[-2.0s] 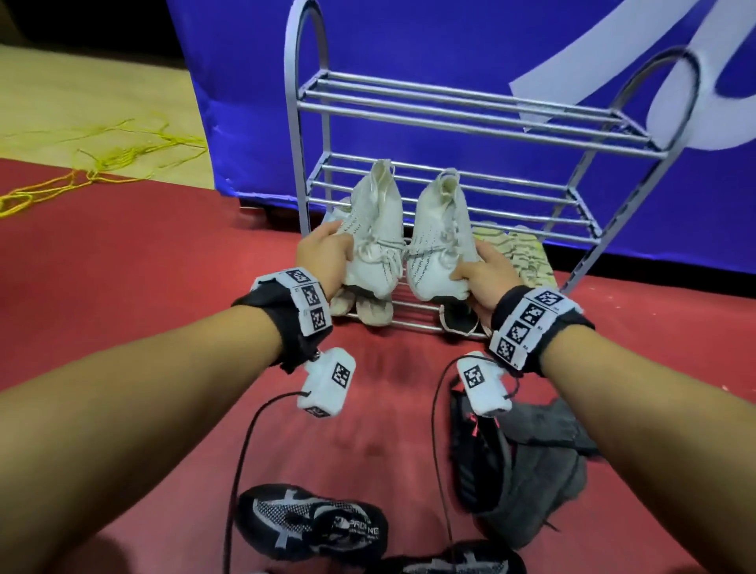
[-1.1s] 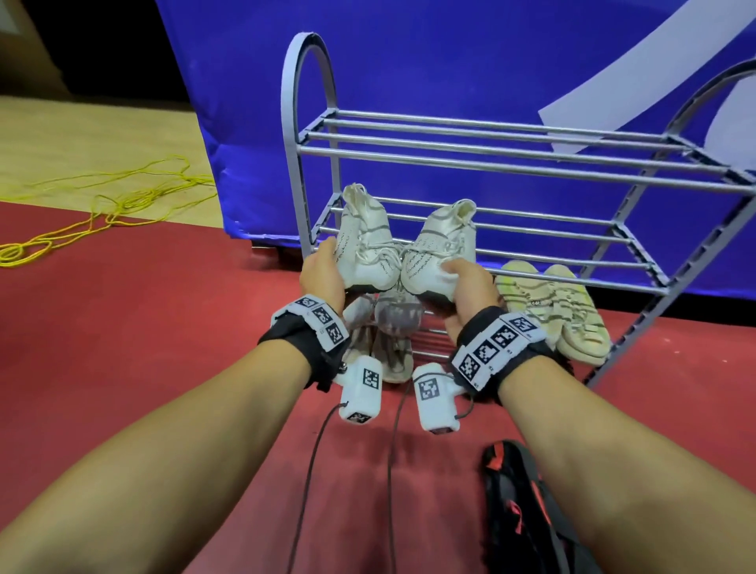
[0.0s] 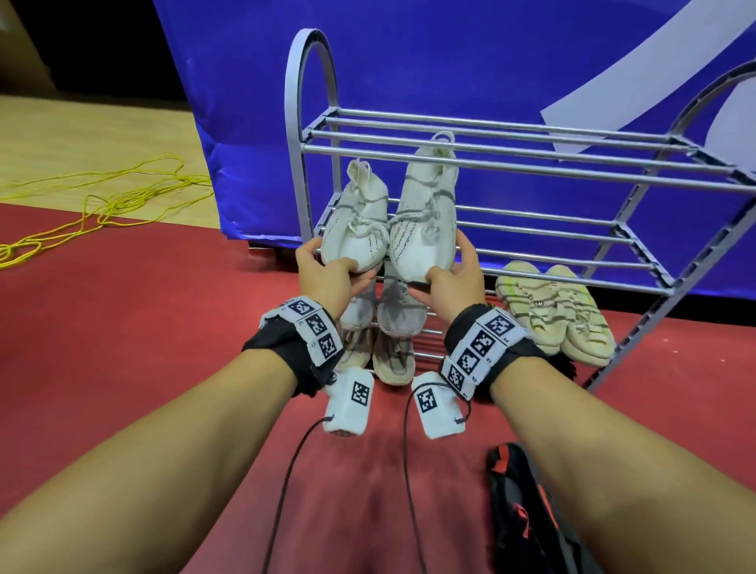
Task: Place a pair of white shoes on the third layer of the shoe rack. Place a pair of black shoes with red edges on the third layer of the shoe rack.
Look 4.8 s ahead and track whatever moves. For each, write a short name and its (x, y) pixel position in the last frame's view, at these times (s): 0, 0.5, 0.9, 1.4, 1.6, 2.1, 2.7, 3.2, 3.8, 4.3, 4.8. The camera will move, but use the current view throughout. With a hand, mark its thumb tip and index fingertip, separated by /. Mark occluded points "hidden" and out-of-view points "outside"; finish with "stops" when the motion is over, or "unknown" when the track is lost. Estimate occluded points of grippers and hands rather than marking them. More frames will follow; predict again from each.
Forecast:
black shoe with red edges: (523, 515) (523, 515) (523, 515) (523, 515) (523, 515) (523, 515) (523, 515) (523, 515) (523, 515) (522, 534) (502, 531)
black shoe with red edges: (612, 542) (612, 542) (612, 542) (612, 542) (612, 542) (612, 542) (612, 542) (612, 542) (612, 542) (627, 526) (620, 471)
left hand: (353, 269)/(328, 241) (348, 259)/(326, 236) (343, 250)/(328, 237) (348, 224)/(331, 228) (354, 231)/(331, 229) (358, 242)/(331, 230) (353, 257)/(330, 243) (455, 356)/(457, 357) (526, 495)/(529, 505) (538, 517)/(512, 524) (505, 522)/(497, 525)
right hand: (429, 276)/(449, 233) (423, 270)/(433, 247) (422, 268)/(418, 249) (425, 258)/(423, 239) (420, 256)/(421, 242) (415, 250)/(419, 240) (426, 255)/(451, 248) (481, 344)/(478, 349) (535, 475)/(535, 478) (586, 536)/(579, 483) (598, 468)/(603, 440)

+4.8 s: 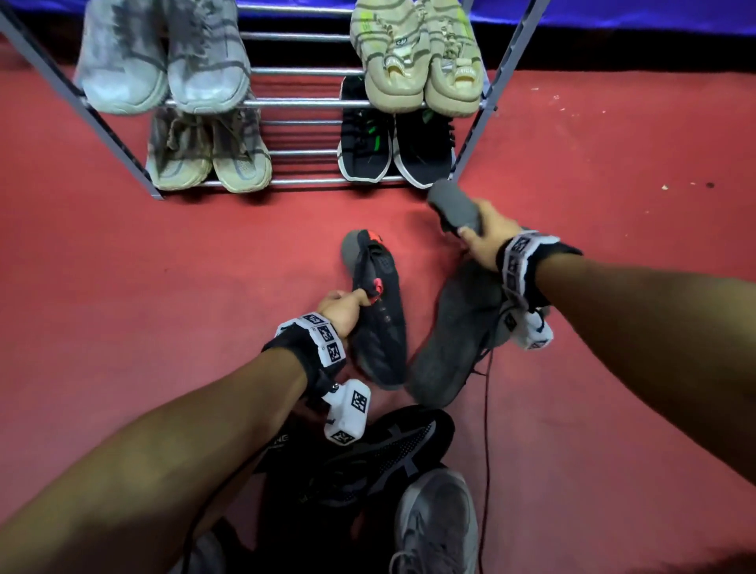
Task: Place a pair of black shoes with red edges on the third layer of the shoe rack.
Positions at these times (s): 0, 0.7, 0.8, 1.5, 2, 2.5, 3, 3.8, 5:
black shoe with red edges: (376, 308) (289, 293) (282, 292) (288, 289) (233, 243) (197, 122) outside outside outside
black shoe with red edges: (463, 219) (343, 276) (338, 277) (327, 283) (268, 238) (279, 81) outside outside outside
left hand: (370, 299)/(365, 304) (268, 294)/(275, 295) (262, 292)/(268, 291) (281, 311)/(273, 284) (198, 261)/(206, 223) (135, 145)/(122, 76) outside outside outside
right hand: (460, 231)/(469, 204) (348, 240)/(362, 246) (347, 253)/(359, 255) (367, 275)/(353, 257) (346, 228)/(325, 193) (399, 123)/(386, 48) outside outside outside

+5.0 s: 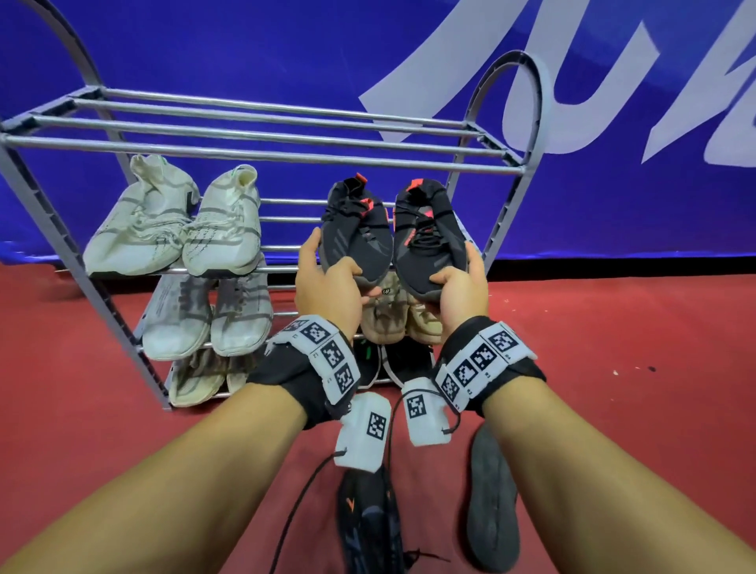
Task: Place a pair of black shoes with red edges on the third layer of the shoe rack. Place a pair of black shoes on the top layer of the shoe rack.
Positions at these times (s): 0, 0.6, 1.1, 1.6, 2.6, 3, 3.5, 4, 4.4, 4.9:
black shoe with red edges: (356, 234) (370, 228) (379, 224) (381, 224) (386, 207) stops
black shoe with red edges: (426, 239) (438, 238) (444, 229) (446, 230) (448, 221) stops
left hand: (353, 274)/(322, 230) (387, 265)/(341, 241) (393, 260)/(346, 238) (399, 263)/(352, 244) (361, 298)/(343, 274) (293, 409)/(275, 382) outside outside outside (202, 531)/(186, 508)
right hand: (433, 279)/(461, 237) (438, 280)/(466, 256) (444, 261)/(471, 250) (448, 260)/(462, 252) (437, 277)/(477, 292) (288, 395)/(297, 417) outside outside outside (292, 521)/(291, 492)

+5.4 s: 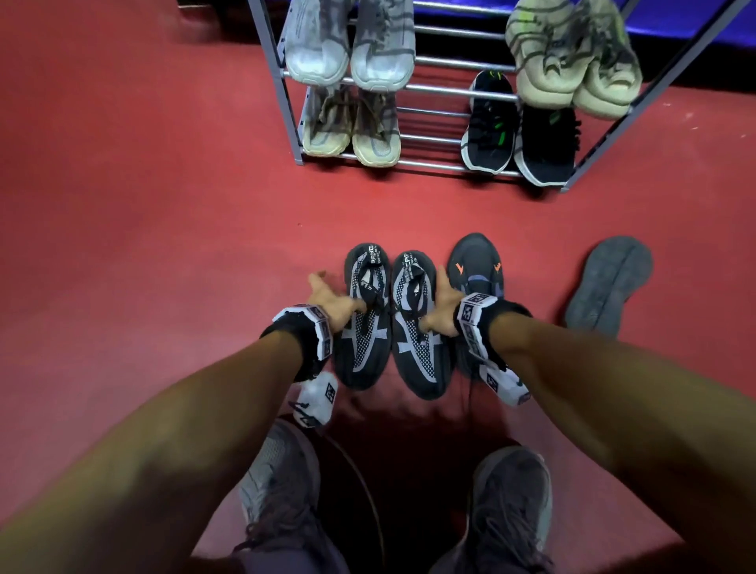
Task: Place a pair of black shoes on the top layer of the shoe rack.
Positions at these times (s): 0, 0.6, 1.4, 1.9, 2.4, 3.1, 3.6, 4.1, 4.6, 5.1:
black sneaker with white mesh pattern: (364, 316) (368, 308) (351, 79) outside outside outside outside outside outside outside
black sneaker with white mesh pattern: (419, 323) (415, 308) (464, 103) outside outside outside outside outside outside outside
left hand: (368, 309)/(331, 274) (364, 316)/(337, 280) (312, 142)/(323, 67) outside outside outside outside outside outside (430, 12)/(435, 9)
right hand: (416, 327)/(443, 266) (416, 330)/(437, 267) (495, 113)/(509, 50) outside outside outside outside outside outside (472, 23)/(479, 9)

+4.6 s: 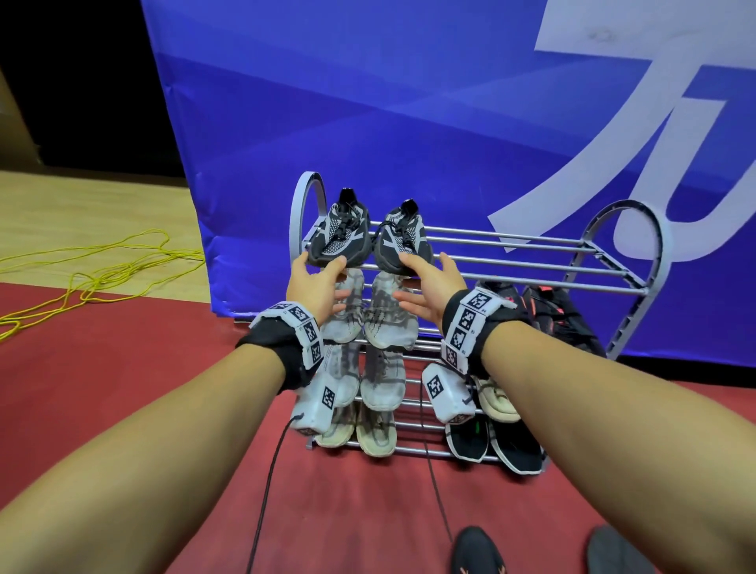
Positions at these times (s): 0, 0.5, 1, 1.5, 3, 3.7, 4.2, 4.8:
black sneaker with orange ticks and blue lettering: (477, 554) (477, 554) (477, 554) outside outside (401, 567) (407, 514) (432, 366)
black sneaker with orange ticks and blue lettering: (617, 554) (617, 554) (617, 554) outside outside outside (482, 552) (520, 407)
left hand: (343, 257)/(321, 253) (420, 394)/(422, 391) (491, 514)/(500, 519) outside/(455, 567) outside outside/(395, 566) outside/(395, 530) (441, 452)/(419, 393)
right hand: (401, 253)/(433, 253) (445, 397)/(448, 385) (534, 541)/(547, 543) outside outside outside outside/(497, 528) (547, 482)/(564, 406)

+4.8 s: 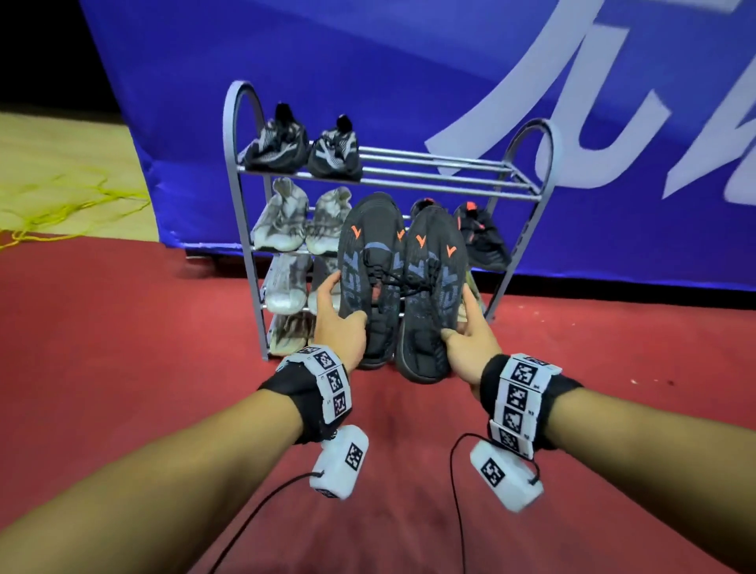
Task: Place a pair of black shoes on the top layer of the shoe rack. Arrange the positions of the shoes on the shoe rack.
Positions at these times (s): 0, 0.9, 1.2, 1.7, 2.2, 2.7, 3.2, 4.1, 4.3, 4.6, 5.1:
black sneaker with white mesh pattern: (335, 153) (335, 153) (335, 153) (335, 153) (335, 153) (335, 153) (335, 153) (335, 153) (335, 153) (336, 152) (357, 156)
black sneaker with orange ticks and blue lettering: (371, 278) (436, 168) (437, 174) (447, 165) (460, 164) stops
black sneaker with orange ticks and blue lettering: (431, 291) (484, 179) (484, 183) (496, 169) (506, 170) (511, 170) (510, 172) (501, 163) (500, 169) stops
left hand: (359, 317)/(342, 273) (433, 171)/(411, 163) (438, 168)/(424, 175) (454, 185)/(429, 175) (473, 164)/(454, 173) (479, 167)/(467, 175) (484, 170)/(467, 175) (396, 164)/(391, 157) (346, 168)/(344, 157) (277, 177)/(263, 153) (289, 168)/(262, 143)
right hand: (441, 334)/(458, 280) (501, 190)/(503, 169) (497, 170)/(483, 183) (486, 186)/(500, 174) (503, 167)/(506, 177) (510, 178)/(514, 180) (509, 178)/(510, 182) (489, 164)/(524, 172) (415, 169)/(429, 166) (324, 162)/(355, 168) (376, 173)/(390, 163)

